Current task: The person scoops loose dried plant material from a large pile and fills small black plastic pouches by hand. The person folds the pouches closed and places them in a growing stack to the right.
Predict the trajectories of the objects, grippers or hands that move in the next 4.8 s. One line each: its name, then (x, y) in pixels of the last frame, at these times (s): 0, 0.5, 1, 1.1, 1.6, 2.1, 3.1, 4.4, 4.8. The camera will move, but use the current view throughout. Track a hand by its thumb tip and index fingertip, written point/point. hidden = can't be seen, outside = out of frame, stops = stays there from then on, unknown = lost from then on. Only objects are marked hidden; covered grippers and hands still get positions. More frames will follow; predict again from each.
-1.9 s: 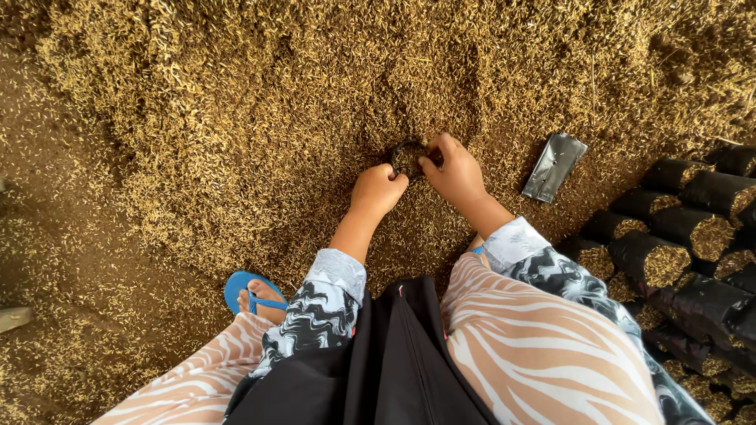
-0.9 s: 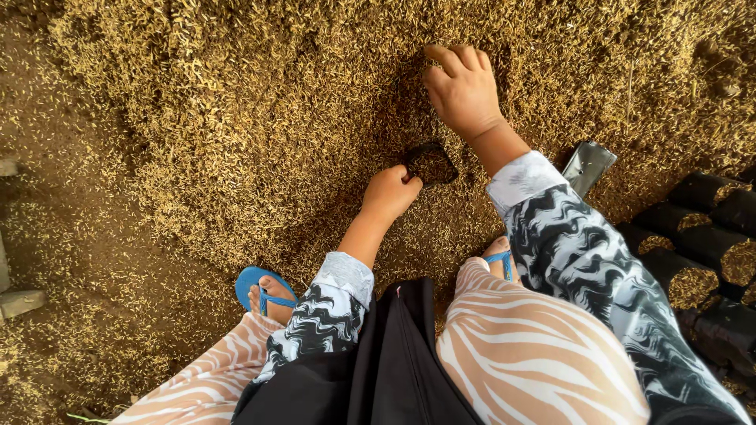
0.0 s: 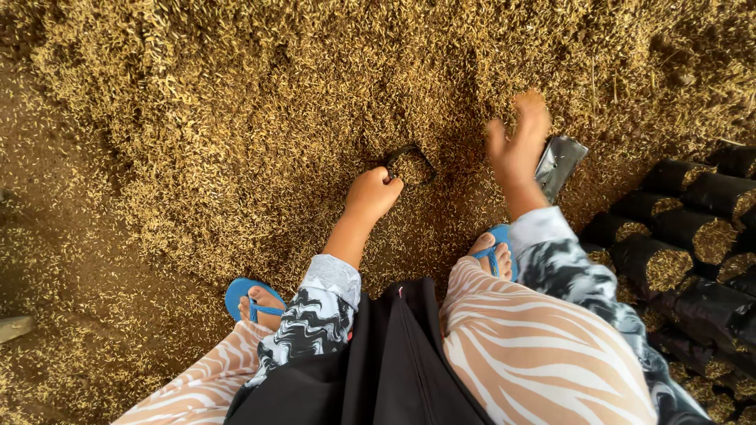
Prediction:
left hand: (399, 182)/(390, 191) (400, 184)/(388, 192) (404, 180)/(389, 198) (404, 182)/(391, 194) (398, 184)/(391, 195) (400, 182)/(387, 190) (389, 166)/(380, 176) (387, 165)/(383, 165) (393, 163)/(384, 159)
right hand: (493, 120)/(518, 95) (414, 139)/(409, 114) (434, 122)/(436, 127) (434, 132)/(430, 135) (421, 194)/(403, 171) (424, 188)/(412, 171) (421, 181)/(424, 137) (405, 205)/(399, 167) (422, 178)/(410, 166)

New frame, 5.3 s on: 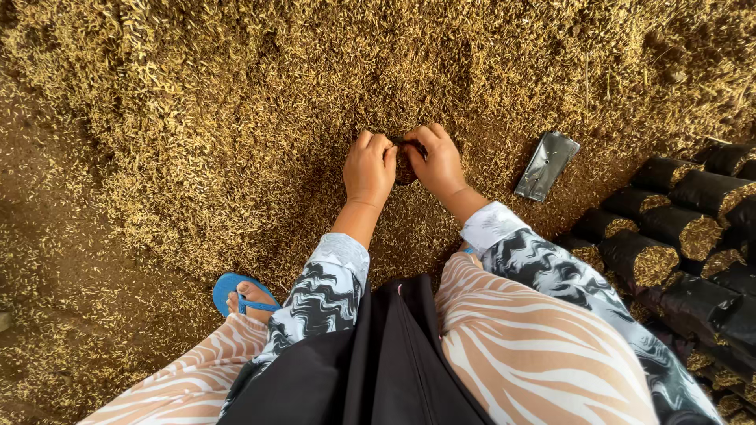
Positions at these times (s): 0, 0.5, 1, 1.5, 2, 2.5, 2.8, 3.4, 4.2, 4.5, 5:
black plastic pouch: (403, 161) (405, 159) (404, 153) (405, 155) (401, 155) (402, 148) (402, 153) (402, 158) (402, 157) (392, 165) (483, 153)
left hand: (393, 147)/(387, 151) (392, 146)/(385, 150) (392, 146)/(386, 141) (393, 153)/(375, 161) (392, 162)/(383, 168) (392, 164)/(383, 170) (392, 163)/(383, 159) (395, 141)/(389, 139) (389, 171)/(377, 183) (391, 169)/(382, 171) (465, 162)/(453, 170)
right hand: (409, 147)/(409, 137) (440, 169)/(430, 158) (457, 84)/(463, 50) (442, 141)/(438, 131) (421, 141)/(412, 133) (404, 200)/(399, 159) (420, 174)/(405, 155) (404, 141)/(408, 129) (413, 199)/(396, 165) (396, 190)/(388, 137) (477, 179)/(498, 132)

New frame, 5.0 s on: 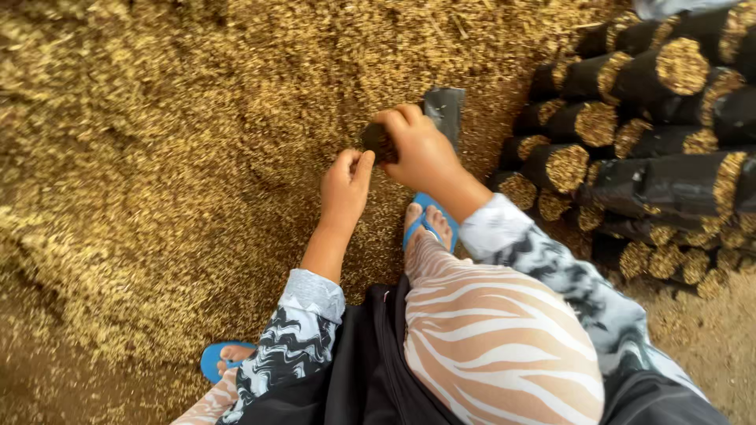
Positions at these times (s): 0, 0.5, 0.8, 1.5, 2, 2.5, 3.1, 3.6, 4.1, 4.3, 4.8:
black plastic pouch: (382, 141) (649, 124) (646, 130) (588, 135) stops
black plastic pouch: (444, 114) (444, 114) (444, 114) (444, 114) (453, 126) (424, 153) (403, 167) (414, 171) (456, 131) (405, 137) (370, 135)
flat black plastic pouches: hidden hidden hidden hidden (451, 133) (426, 155) (399, 171) (394, 167) (451, 134) (455, 128) (455, 128)
left hand: (371, 156)/(367, 166) (436, 153)/(435, 164) (435, 151)/(435, 161) (405, 162)/(402, 162) (384, 167)/(381, 169) (400, 163)/(399, 159) (388, 159)/(386, 178) (382, 157)/(390, 167) (389, 160)/(395, 159) (382, 143)/(392, 151) (352, 143)/(354, 147)
right hand: (385, 167)/(379, 118) (625, 149)/(671, 94) (630, 151)/(676, 101) (492, 93)/(490, 92) (448, 127)/(454, 120) (429, 151)/(433, 148) (407, 157)/(414, 157) (416, 162)/(420, 163) (458, 125)/(471, 127) (414, 144)/(424, 139) (389, 135)/(397, 131)

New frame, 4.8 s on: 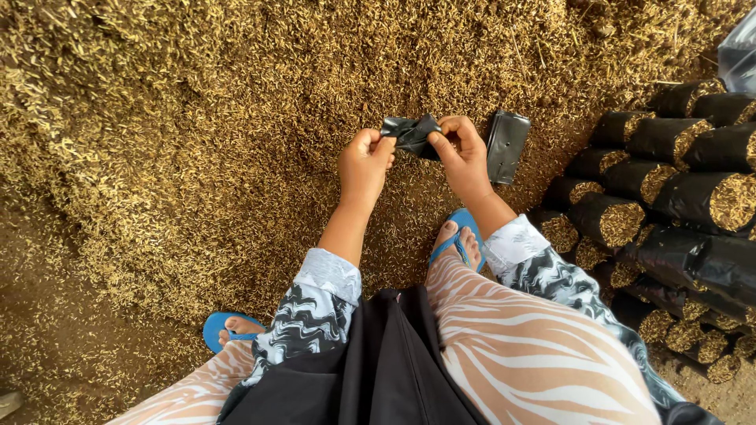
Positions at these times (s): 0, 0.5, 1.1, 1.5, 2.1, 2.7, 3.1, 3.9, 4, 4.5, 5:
black plastic pouch: (412, 135) (389, 139) (380, 142) (404, 147) (373, 138) (397, 148) (402, 143) (380, 150) (384, 153) (395, 157) (372, 160)
left hand: (391, 139)/(392, 143) (380, 143)/(376, 136) (374, 152)/(364, 142) (374, 141)/(355, 122) (355, 141)/(356, 143) (372, 143)/(363, 136) (366, 158)/(372, 147) (351, 141)/(351, 142) (357, 142)/(354, 139) (368, 147)/(364, 143) (375, 170)/(363, 149)
right hand: (430, 138)/(439, 136) (405, 134)/(411, 124) (399, 147)/(405, 119) (421, 142)/(416, 120) (392, 159)/(398, 137) (412, 120)/(403, 137) (411, 123)/(398, 131) (375, 178)/(382, 163) (397, 149)/(389, 156) (417, 129)/(397, 136) (376, 124)/(352, 151)

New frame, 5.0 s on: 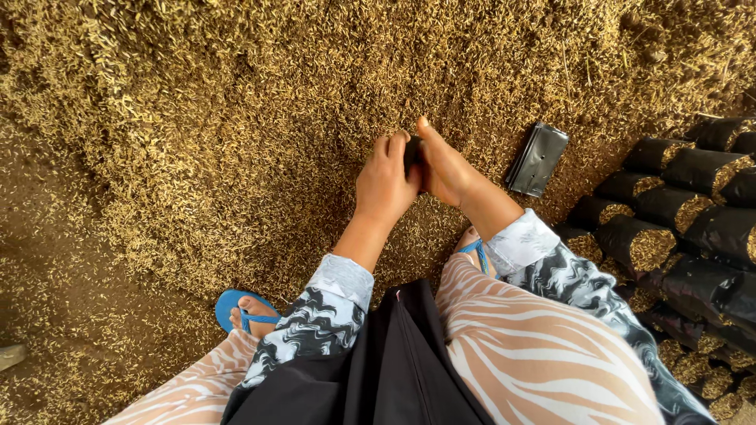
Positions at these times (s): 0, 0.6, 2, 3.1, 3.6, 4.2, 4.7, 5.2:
black plastic pouch: (412, 155) (366, 151) (384, 160) (384, 162) (384, 157) (384, 158) (379, 159) (378, 158)
left hand: (412, 164)/(403, 142) (348, 141)/(343, 143) (371, 153)/(365, 151) (357, 149)/(352, 149) (365, 147)/(356, 150) (367, 151)/(356, 152) (367, 155)/(353, 159) (374, 165)/(358, 176)
right hand: (421, 120)/(391, 143) (419, 155)/(443, 120) (408, 117)/(410, 115) (423, 189)/(407, 176) (384, 38)/outside (427, 82)/(427, 61) (434, 41)/outside (426, 106)/(427, 81)

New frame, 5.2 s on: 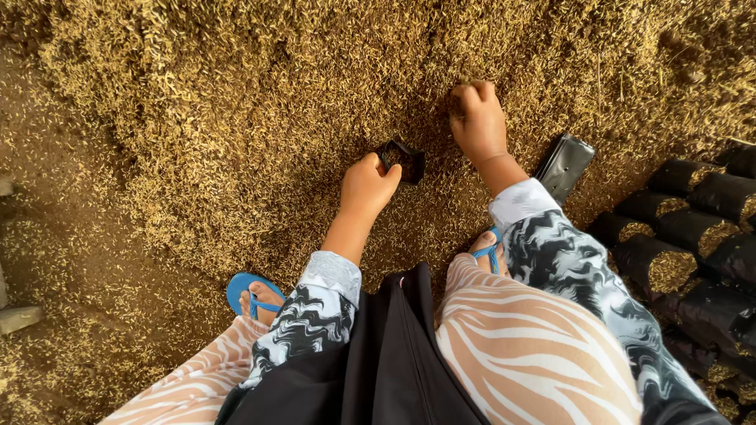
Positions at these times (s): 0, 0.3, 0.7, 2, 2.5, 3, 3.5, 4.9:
left hand: (398, 168)/(380, 177) (395, 170)/(385, 172) (393, 169)/(386, 168) (394, 160)/(388, 157) (394, 164)/(390, 166) (402, 166)/(395, 158) (394, 168)/(385, 171) (390, 155)/(383, 158)
right hand: (454, 114)/(458, 90) (440, 112)/(444, 105) (406, 155)/(405, 142) (424, 152)/(420, 146) (408, 209)/(399, 170) (427, 185)/(417, 170) (430, 175)/(435, 164) (437, 178)/(425, 172)

